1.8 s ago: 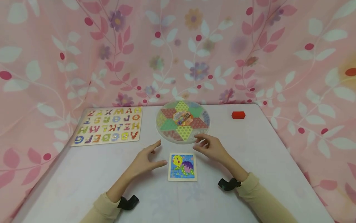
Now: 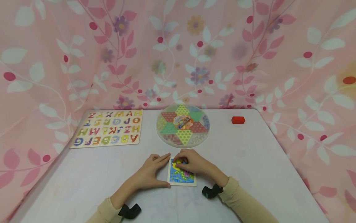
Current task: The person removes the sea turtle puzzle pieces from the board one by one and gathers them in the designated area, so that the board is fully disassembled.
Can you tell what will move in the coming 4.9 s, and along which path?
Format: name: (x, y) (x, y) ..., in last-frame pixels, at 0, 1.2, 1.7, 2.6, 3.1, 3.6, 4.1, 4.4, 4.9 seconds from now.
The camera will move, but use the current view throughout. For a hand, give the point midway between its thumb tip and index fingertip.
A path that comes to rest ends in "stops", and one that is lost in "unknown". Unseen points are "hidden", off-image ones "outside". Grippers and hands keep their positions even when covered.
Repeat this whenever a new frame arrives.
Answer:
blue and yellow puzzle piece with part of the turtle's head: (175, 163) (175, 163) (175, 163) (175, 163) (175, 163) (175, 163) (176, 161) (187, 157) (201, 154)
right hand: (173, 165) (171, 164) (172, 161) (173, 163) (173, 163) (173, 164) (175, 162) (187, 158) (201, 154)

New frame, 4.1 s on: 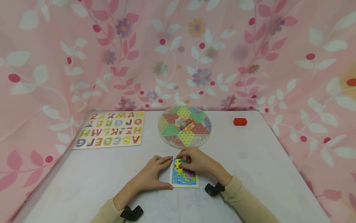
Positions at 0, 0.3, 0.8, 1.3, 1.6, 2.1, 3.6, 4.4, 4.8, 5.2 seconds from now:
blue and yellow puzzle piece with part of the turtle's head: (178, 162) (189, 158) (203, 155) stops
right hand: (177, 164) (188, 160) (203, 156) (203, 154) (203, 154) (203, 153) (177, 168) stops

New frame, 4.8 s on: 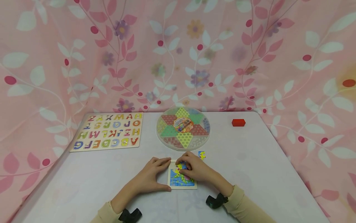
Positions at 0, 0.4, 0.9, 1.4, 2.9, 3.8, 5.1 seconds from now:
yellow and blue puzzle piece with the turtle's cheek: (181, 166) (182, 165) (182, 165) (183, 165) (183, 163) (214, 153) hidden
right hand: (176, 170) (178, 168) (178, 167) (178, 168) (181, 165) (213, 154) (199, 159)

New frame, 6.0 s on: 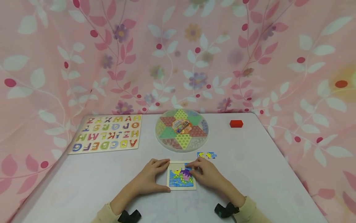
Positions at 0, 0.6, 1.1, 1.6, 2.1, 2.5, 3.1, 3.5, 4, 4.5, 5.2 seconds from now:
blue corner puzzle piece: (188, 167) (189, 168) (189, 168) (189, 168) (189, 168) (188, 168) (189, 168) (189, 168) (188, 166) (189, 166) (196, 158)
right hand: (186, 171) (184, 172) (184, 173) (184, 173) (184, 173) (184, 173) (183, 173) (184, 173) (187, 168) (187, 168) (196, 160)

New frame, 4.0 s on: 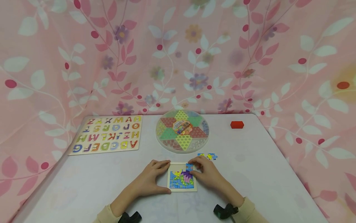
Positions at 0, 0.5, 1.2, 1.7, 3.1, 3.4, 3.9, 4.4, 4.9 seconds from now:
blue corner puzzle piece: (189, 167) (190, 167) (197, 160) (226, 154) (222, 155) stops
right hand: (188, 169) (188, 169) (197, 161) (226, 156) (223, 155) (223, 155) (219, 152) (175, 173) (170, 179)

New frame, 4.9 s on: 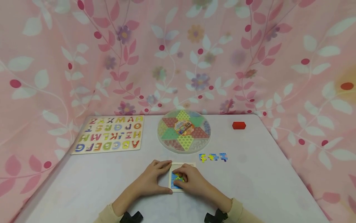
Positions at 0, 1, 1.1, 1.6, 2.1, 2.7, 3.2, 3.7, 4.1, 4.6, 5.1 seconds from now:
blue puzzle piece with the turtle's yellow neck: (176, 177) (176, 176) (176, 176) (176, 175) (177, 175) (177, 175) (193, 163) (206, 165) stops
right hand: (171, 179) (171, 178) (171, 178) (171, 177) (172, 177) (172, 176) (189, 165) (204, 168) (203, 167) stops

